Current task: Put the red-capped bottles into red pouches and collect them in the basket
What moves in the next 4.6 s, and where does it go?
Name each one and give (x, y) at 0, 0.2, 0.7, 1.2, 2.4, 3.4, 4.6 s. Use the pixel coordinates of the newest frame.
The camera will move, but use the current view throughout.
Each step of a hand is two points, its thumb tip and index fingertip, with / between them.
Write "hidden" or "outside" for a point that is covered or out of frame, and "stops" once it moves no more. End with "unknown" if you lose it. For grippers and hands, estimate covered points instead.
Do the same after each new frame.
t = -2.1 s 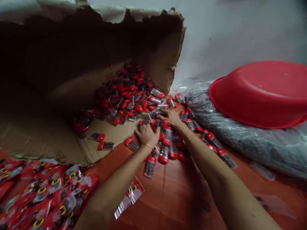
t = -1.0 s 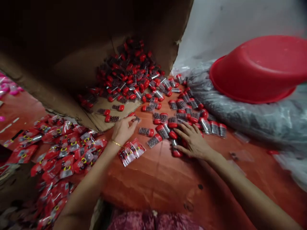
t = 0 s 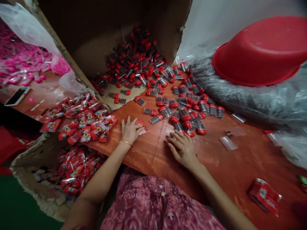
red printed pouch: (141, 128) (140, 127) (146, 123) (154, 132) (156, 135) (155, 126) (158, 127)
red-capped bottle: hidden hidden (180, 127) (180, 127) (179, 150) (167, 135) (168, 136)
left hand: (142, 128)/(142, 126) (142, 127)/(142, 126) (148, 124)/(148, 122) (156, 133)/(154, 135) (158, 129)/(155, 133) (165, 130)/(163, 130) (165, 132)/(168, 132)
right hand: (170, 143)/(166, 139) (166, 143)/(162, 140) (152, 128)/(149, 127) (158, 132)/(158, 140) (173, 153)/(175, 145) (167, 139)/(166, 135) (167, 138)/(165, 136)

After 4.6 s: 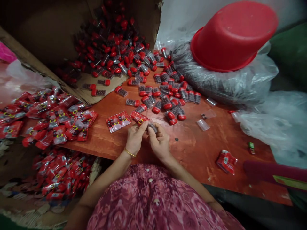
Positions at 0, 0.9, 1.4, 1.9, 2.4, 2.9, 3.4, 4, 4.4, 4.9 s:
red printed pouch: (140, 118) (143, 118) (126, 133) hidden hidden hidden hidden hidden hidden hidden
red-capped bottle: (150, 126) (148, 124) (127, 133) hidden hidden hidden hidden hidden hidden hidden
red printed pouch: hidden hidden hidden (124, 119) (125, 118) (131, 117) (129, 135) (133, 129) (136, 127) (136, 126)
red-capped bottle: hidden hidden hidden (167, 115) (150, 128) (154, 126) (154, 126) (153, 131) (156, 137) (155, 132)
left hand: (147, 122)/(150, 123) (153, 120)/(152, 125) (134, 137)/(134, 137) (81, 145)/(81, 141) (125, 120)/(126, 118) (132, 123)/(130, 116) (133, 134)/(130, 137) (133, 125)/(131, 130) (136, 124)/(133, 128) (136, 121)/(133, 126)
right hand: (149, 128)/(148, 126) (152, 131)/(148, 129) (144, 133)/(151, 129) (161, 117)/(162, 111) (145, 133)/(148, 123) (135, 122)/(133, 127) (138, 135)/(133, 137) (155, 133)/(153, 127) (158, 140)/(159, 134) (160, 135)/(154, 134)

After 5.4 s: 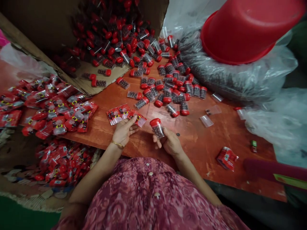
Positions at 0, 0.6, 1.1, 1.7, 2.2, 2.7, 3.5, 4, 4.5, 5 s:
red printed pouch: (139, 119) (138, 118) (142, 124) (140, 118) (141, 117) (142, 115) (143, 115) (137, 115) (131, 119) hidden
red-capped bottle: (158, 130) (157, 131) (154, 133) (149, 129) (147, 129) (147, 127) (147, 126) (143, 122) (133, 121) hidden
red-capped bottle: hidden hidden hidden hidden hidden hidden hidden hidden (170, 109) (157, 114)
left hand: (139, 115)/(136, 119) (140, 115)/(137, 120) (145, 120)/(144, 122) (149, 123)/(147, 124) (151, 122)/(154, 121) (147, 121)/(151, 132) (151, 122)/(155, 121) (146, 119)/(147, 127) (141, 124)/(140, 132) (53, 153)/(50, 148)
right hand: (164, 128)/(156, 138) (162, 128)/(156, 138) (158, 128)/(159, 144) (154, 126)/(151, 139) (152, 127)/(147, 139) (154, 126)/(148, 136) (154, 126)/(148, 137) (149, 125)/(144, 129) (141, 126)/(139, 130) (160, 119)/(155, 112)

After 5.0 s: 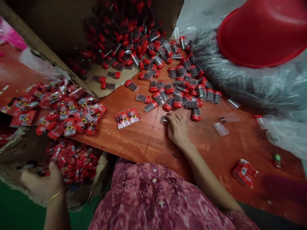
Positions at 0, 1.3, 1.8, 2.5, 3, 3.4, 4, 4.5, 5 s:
red printed pouch: (133, 116) (143, 129) (144, 127) (146, 131) (143, 128) (148, 128) (149, 130) (148, 126) (147, 125)
red-capped bottle: (167, 119) (166, 121) (165, 124) (169, 126) (169, 125) (165, 146) (164, 149) (160, 146) (160, 137)
left hand: (63, 154)/(60, 148) (145, 130)/(144, 129) (144, 124)/(141, 127) (145, 127)/(143, 128) (143, 124)/(140, 125) (148, 123)/(145, 125) (150, 125)/(149, 128) (154, 130)/(153, 128) (158, 132)/(156, 133)
right hand: (169, 124)/(164, 116) (146, 131)/(147, 139) (166, 130)/(164, 124) (176, 125)/(168, 119) (168, 128)/(172, 124) (168, 149)/(166, 152) (166, 152)/(163, 153) (161, 146)/(159, 148) (157, 139)/(156, 142)

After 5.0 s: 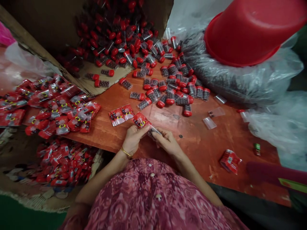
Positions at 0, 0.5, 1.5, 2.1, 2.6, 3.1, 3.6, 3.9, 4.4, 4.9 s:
red printed pouch: (141, 121) (136, 120) (132, 121) (111, 134) hidden hidden hidden hidden hidden hidden
red-capped bottle: (153, 131) (147, 125) (137, 128) (111, 135) hidden hidden hidden hidden hidden hidden
red printed pouch: hidden hidden hidden hidden (127, 113) (127, 112) (130, 110) (140, 112) (155, 107) (143, 119)
red printed pouch: hidden hidden hidden hidden hidden hidden hidden (124, 110) (135, 109) (140, 107)
left hand: (151, 127)/(150, 128) (146, 121)/(148, 126) (141, 126)/(142, 125) (119, 137)/(121, 138) unknown
right hand: (151, 134)/(150, 137) (151, 129)/(149, 126) (138, 135)/(143, 139) (141, 126)/(147, 120) (159, 117)/(162, 107) (158, 124)/(160, 115) (143, 122)/(141, 119) (142, 114)/(143, 124) (155, 110)/(154, 120) (145, 124)/(144, 132)

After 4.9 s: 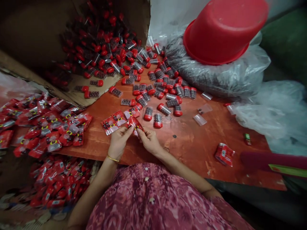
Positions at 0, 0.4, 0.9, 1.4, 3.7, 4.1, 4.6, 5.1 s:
red-capped bottle: (158, 120) (158, 120) (157, 127) (154, 137) hidden hidden hidden hidden
red printed pouch: (132, 113) (132, 113) (132, 113) (132, 113) (132, 113) (132, 114) (134, 116) (138, 125)
red-capped bottle: (148, 114) (148, 114) (148, 114) (148, 114) (149, 121) hidden hidden hidden
left hand: (135, 128)/(134, 133) (135, 125)/(134, 127) (135, 123)/(133, 126) (137, 123)/(136, 126) unknown
right hand: (137, 130)/(138, 137) (162, 120)/(154, 118) (158, 131)/(157, 122) (154, 145)/(155, 133) (155, 120)/(147, 116) (138, 113)/(144, 114) (137, 114)/(142, 119) (142, 119)/(143, 120)

